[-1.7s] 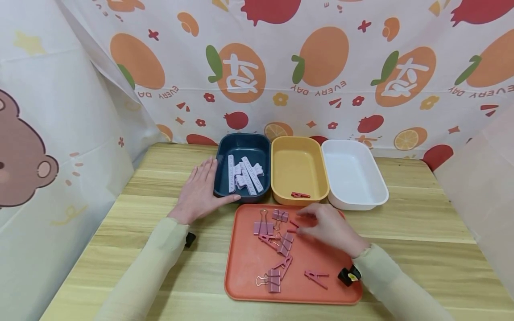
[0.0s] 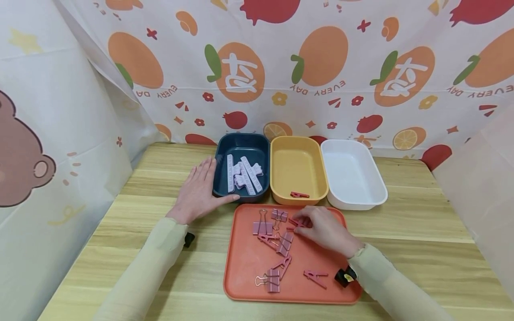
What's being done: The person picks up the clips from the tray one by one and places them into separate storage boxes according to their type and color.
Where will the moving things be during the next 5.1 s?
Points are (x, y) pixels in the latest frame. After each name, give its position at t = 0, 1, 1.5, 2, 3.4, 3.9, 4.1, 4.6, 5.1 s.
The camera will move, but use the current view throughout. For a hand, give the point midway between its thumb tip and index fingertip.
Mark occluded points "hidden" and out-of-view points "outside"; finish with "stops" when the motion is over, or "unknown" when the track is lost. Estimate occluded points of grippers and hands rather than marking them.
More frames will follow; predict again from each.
red clothespin: (299, 224) (302, 218) (306, 213) (310, 204) (318, 181) (317, 171) (314, 168) (308, 163) (299, 185)
right hand: (280, 226) (283, 220) (286, 214) (289, 208) (299, 185) (300, 175) (298, 170) (292, 165) (293, 165)

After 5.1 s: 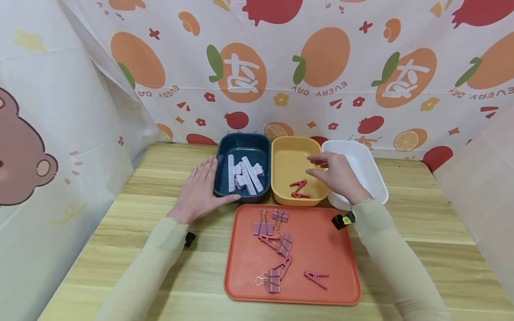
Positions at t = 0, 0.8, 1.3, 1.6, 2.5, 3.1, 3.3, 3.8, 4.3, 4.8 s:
red clothespin: (315, 277) (315, 277) (315, 277) (315, 277) (315, 277) (315, 277) (315, 277) (315, 277) (314, 275) (311, 258)
right hand: (294, 166) (303, 170) (310, 171) (313, 175) (316, 206) (305, 253) (304, 270) (306, 282) (307, 279) (305, 263)

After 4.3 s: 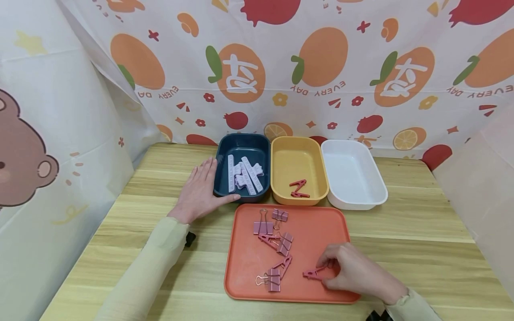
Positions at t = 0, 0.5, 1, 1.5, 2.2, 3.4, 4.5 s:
red clothespin: (314, 274) (311, 257) (313, 239) (314, 221) (314, 204) (314, 170) (306, 155)
right hand: (307, 278) (304, 262) (308, 243) (308, 225) (307, 208) (307, 174) (298, 157)

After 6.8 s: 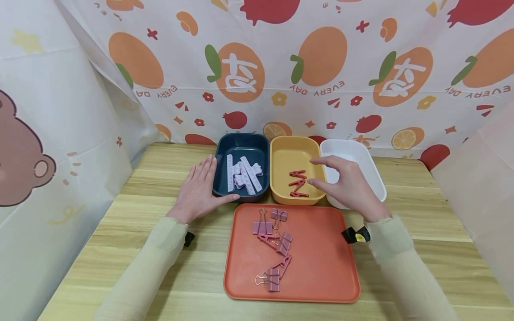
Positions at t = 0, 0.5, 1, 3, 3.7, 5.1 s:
right hand: (297, 173) (288, 185) (276, 199) (256, 243) (254, 242) (256, 234)

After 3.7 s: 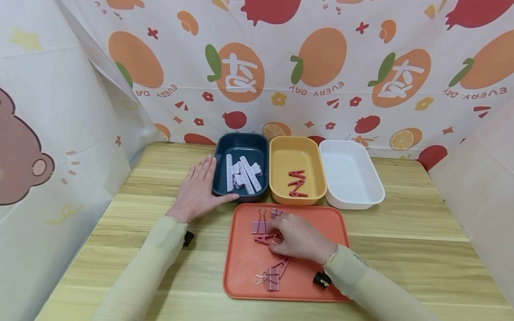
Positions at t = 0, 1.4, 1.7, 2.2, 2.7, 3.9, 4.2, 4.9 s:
red clothespin: (264, 239) (267, 229) (267, 228) (271, 223) (276, 215) (299, 194) (302, 189) (302, 176)
right hand: (254, 242) (256, 233) (257, 232) (261, 227) (267, 220) (290, 200) (293, 195) (293, 180)

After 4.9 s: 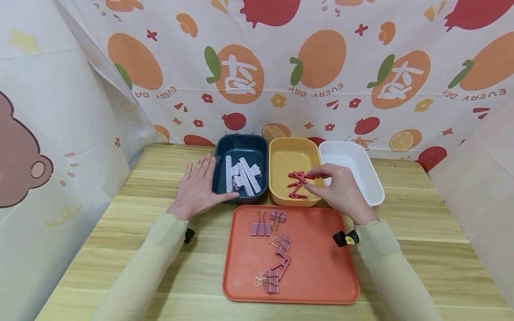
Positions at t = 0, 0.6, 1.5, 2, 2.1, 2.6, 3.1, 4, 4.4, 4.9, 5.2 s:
red clothespin: (302, 177) (300, 171) (287, 177) stops
right hand: (293, 182) (290, 175) (282, 165) (285, 167) (285, 168) (288, 170) (288, 179) (284, 210) (278, 227) (271, 249) (269, 259)

